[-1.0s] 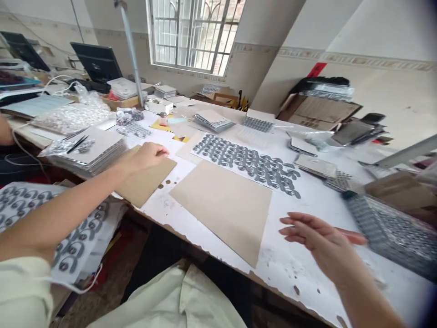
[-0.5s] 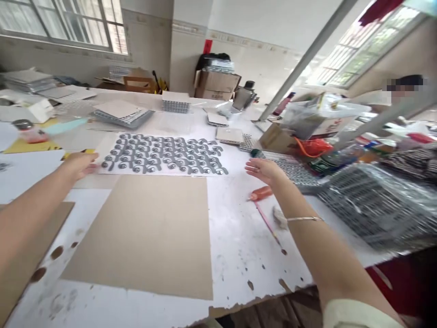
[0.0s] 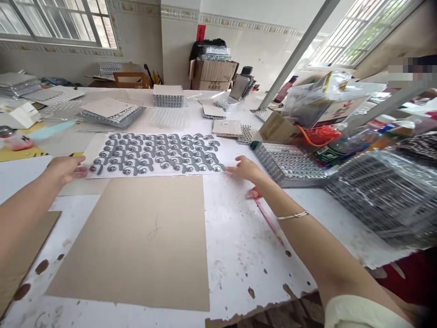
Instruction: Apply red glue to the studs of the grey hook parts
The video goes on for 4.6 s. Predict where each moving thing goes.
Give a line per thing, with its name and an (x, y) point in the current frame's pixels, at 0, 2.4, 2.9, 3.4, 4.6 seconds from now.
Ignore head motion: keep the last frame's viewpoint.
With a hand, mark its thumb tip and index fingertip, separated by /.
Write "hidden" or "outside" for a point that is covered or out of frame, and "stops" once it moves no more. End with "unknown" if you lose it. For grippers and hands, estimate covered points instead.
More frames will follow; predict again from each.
clear tray of grey hook parts: (157, 154) hidden (124, 294) stops

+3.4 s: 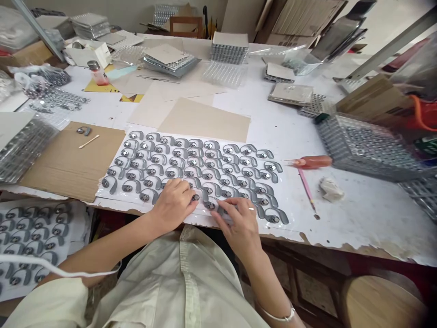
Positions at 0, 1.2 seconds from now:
left hand: (196, 199)/(194, 196) (190, 187)/(191, 185)
right hand: (216, 209)/(219, 201) (213, 191)/(213, 184)

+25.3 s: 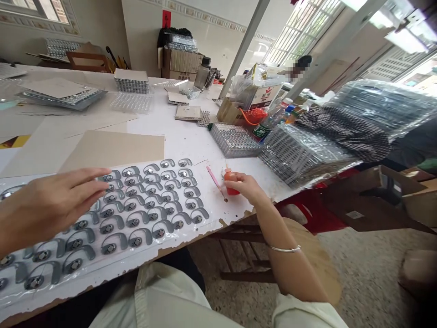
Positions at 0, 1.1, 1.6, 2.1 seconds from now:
red glue bottle: (231, 183) (106, 181) (99, 205) (104, 202)
crumpled white wiping cloth: (224, 173) (135, 174) (116, 181) (120, 182)
left hand: (104, 202)/(109, 190) (75, 182)/(82, 184) (61, 175)/(68, 179) (67, 178)/(78, 178)
right hand: (226, 181)/(230, 183) (92, 178)/(101, 180) (79, 211)/(96, 209) (87, 207)/(105, 207)

